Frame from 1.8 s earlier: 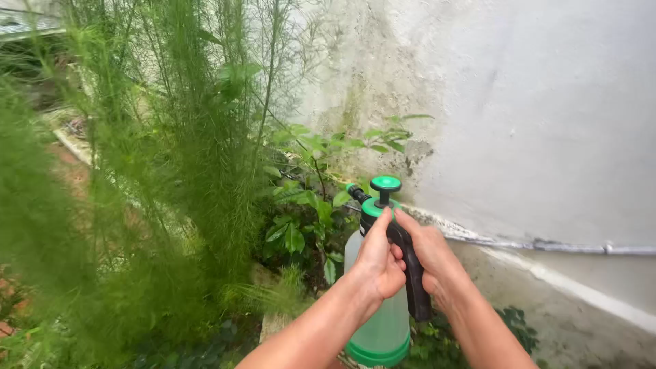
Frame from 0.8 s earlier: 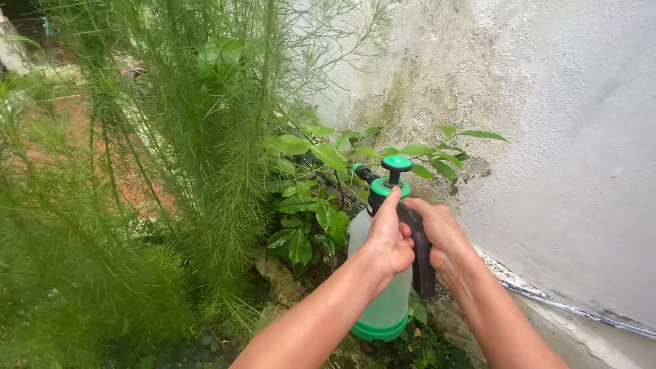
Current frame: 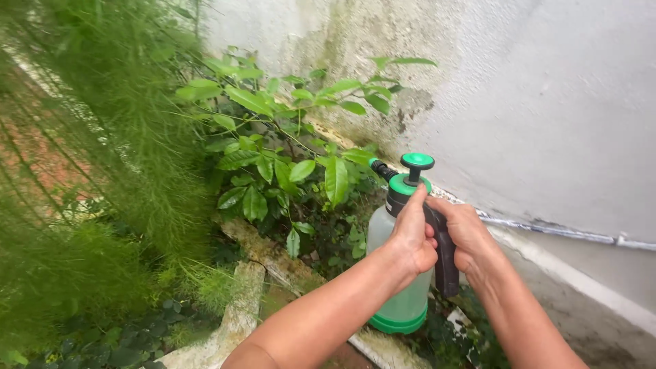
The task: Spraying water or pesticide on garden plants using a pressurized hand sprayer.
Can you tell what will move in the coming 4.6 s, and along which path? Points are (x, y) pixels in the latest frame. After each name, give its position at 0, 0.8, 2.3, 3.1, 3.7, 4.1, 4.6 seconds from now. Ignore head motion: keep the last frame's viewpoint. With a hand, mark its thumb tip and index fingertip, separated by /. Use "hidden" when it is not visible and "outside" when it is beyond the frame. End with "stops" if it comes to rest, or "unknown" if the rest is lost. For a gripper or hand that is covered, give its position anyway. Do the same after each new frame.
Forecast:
green and white pump sprayer: (402, 245) (373, 275) (386, 333) (383, 329) (371, 291) (394, 321) outside
left hand: (418, 186)/(427, 209) (389, 224)/(398, 246) (419, 291)/(422, 311) (411, 289)/(416, 308) (389, 257)/(388, 277) (413, 286)/(411, 305) (477, 346)/(469, 366)
right hand: (429, 199)/(421, 209) (394, 235)/(390, 249) (419, 302)/(411, 314) (412, 297)/(403, 310) (393, 264)/(384, 276) (419, 295)/(409, 308) (485, 360)/(470, 366)

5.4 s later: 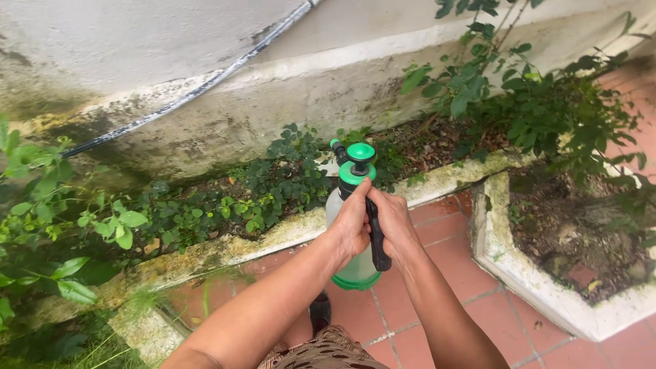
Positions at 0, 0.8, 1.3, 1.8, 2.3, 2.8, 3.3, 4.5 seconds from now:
green and white pump sprayer: (355, 218) (293, 236) (315, 231) (362, 216) (314, 233) (251, 240) (270, 231) (430, 211)
left hand: (366, 179)/(372, 198) (294, 198)/(298, 221) (334, 192)/(340, 210) (392, 179)/(396, 199) (335, 194)/(349, 210) (256, 203)/(260, 225) (287, 198)/(304, 209) (457, 182)/(470, 202)
right hand: (370, 188)/(364, 201) (297, 203)/(296, 222) (334, 202)/(327, 213) (392, 190)/(387, 204) (334, 203)/(327, 217) (256, 210)/(253, 228) (290, 203)/(280, 218) (470, 192)/(453, 195)

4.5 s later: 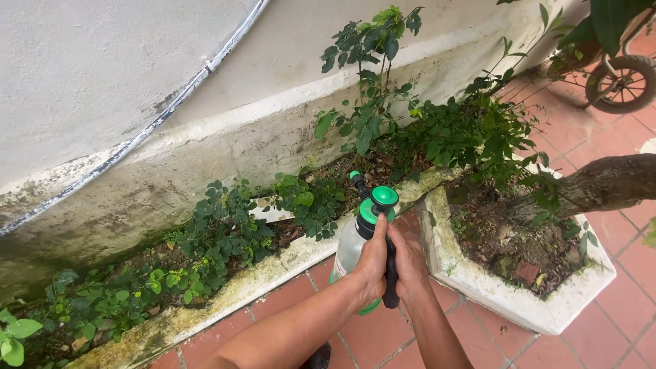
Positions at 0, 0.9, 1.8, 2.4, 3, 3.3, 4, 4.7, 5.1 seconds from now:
green and white pump sprayer: (363, 249) (291, 262) (305, 208) (302, 201) (310, 191) (304, 188) (296, 189) (302, 191) (304, 202)
left hand: (380, 217)/(399, 231) (294, 231)/(322, 238) (325, 152)/(309, 140) (373, 78)/(357, 62) (377, 130)/(363, 114) (392, 28)/(374, 25) (387, 30)/(366, 27) (377, 71)/(360, 65) (367, 90)/(355, 89)
right hand: (393, 225)/(381, 229) (308, 238)/(298, 247) (345, 186)/(333, 208) (321, 192)/(325, 196) (334, 171)/(337, 180) (323, 170)/(327, 180) (319, 174)/(320, 184) (322, 176)/(327, 188) (325, 178)/(329, 191)

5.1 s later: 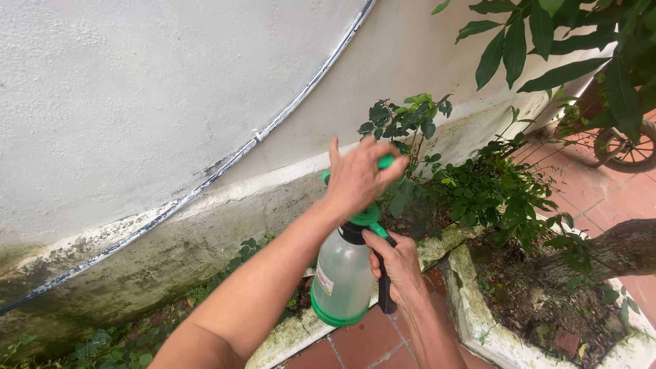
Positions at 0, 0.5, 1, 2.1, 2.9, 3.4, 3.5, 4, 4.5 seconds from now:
green and white pump sprayer: (348, 256) (349, 258) (353, 272) (368, 261) (370, 262) (377, 266) (382, 270) (377, 273) (374, 273)
left hand: (406, 162)/(393, 159) (421, 143)/(402, 138) (408, 201)/(397, 196) (428, 204)/(415, 192) (446, 177)/(431, 170) (439, 230)/(416, 179) (412, 226)/(384, 204) (402, 260)/(412, 278) (409, 262)/(414, 283)
right hand: (365, 234)/(368, 246) (364, 245)/(367, 257) (373, 249)/(375, 262) (394, 237)/(393, 248) (392, 240)/(392, 252) (417, 240)/(401, 255) (419, 243)/(404, 261) (408, 257)/(397, 263) (413, 258)/(401, 267)

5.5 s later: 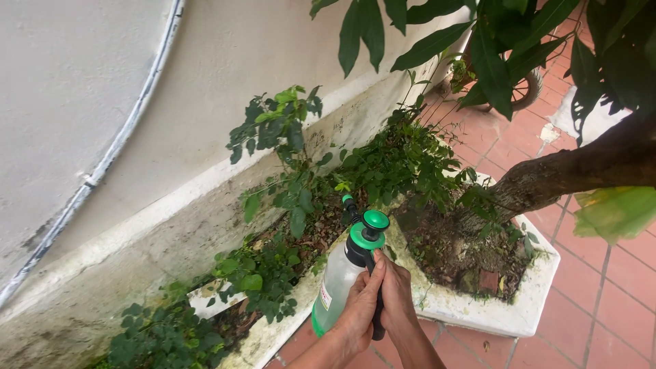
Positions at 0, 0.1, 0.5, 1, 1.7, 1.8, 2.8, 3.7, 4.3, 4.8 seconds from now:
green and white pump sprayer: (350, 275) (362, 268) (396, 251) (425, 229) (441, 208) (439, 203) (399, 221) (341, 278) (275, 340) outside
left hand: (378, 259)/(386, 277) (391, 251)/(392, 267) (426, 232)/(431, 252) (464, 211)/(460, 229) (478, 189)/(475, 209) (474, 184)/(470, 203) (426, 202)/(433, 214) (354, 256)/(368, 256) (279, 316)/(299, 306) outside/(230, 352)
right hand: (381, 252)/(371, 265) (392, 245)/(382, 258) (424, 229)/(417, 240) (457, 209)/(450, 221) (473, 194)/(465, 202) (470, 188)/(463, 196) (423, 200)/(419, 209) (354, 246)/(351, 258) (283, 300)/(279, 310) (215, 359)/outside

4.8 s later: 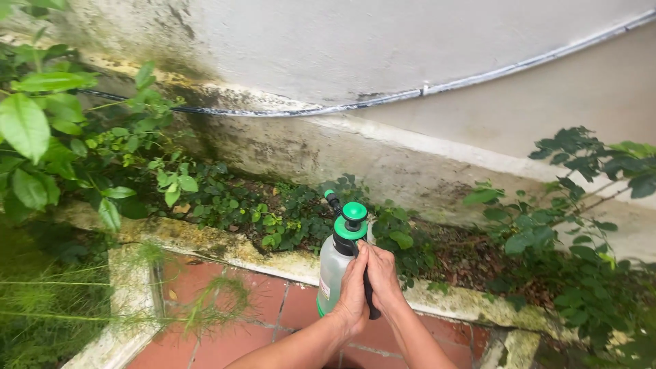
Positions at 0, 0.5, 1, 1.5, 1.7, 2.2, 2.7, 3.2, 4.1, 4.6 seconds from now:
green and white pump sprayer: (342, 264) (328, 254) (402, 274) (461, 290) (468, 289) (440, 273) (359, 249) (275, 227) (235, 214) (309, 243)
left hand: (361, 249)/(374, 252) (347, 235)/(358, 237) (432, 262)/(436, 267) (501, 283)/(507, 297) (507, 284)/(513, 299) (471, 261)/(479, 272) (376, 232)/(392, 235) (278, 205)/(299, 199) (231, 189)/(254, 184) (322, 224)/(339, 228)
right hand: (363, 244)/(356, 254) (349, 229)/(344, 242) (429, 255)/(421, 262) (499, 278)/(482, 285) (507, 280)/(489, 289) (473, 257)/(457, 260) (380, 226)/(369, 236) (288, 198)/(285, 212) (245, 183)/(245, 200) (332, 220)/(321, 229)

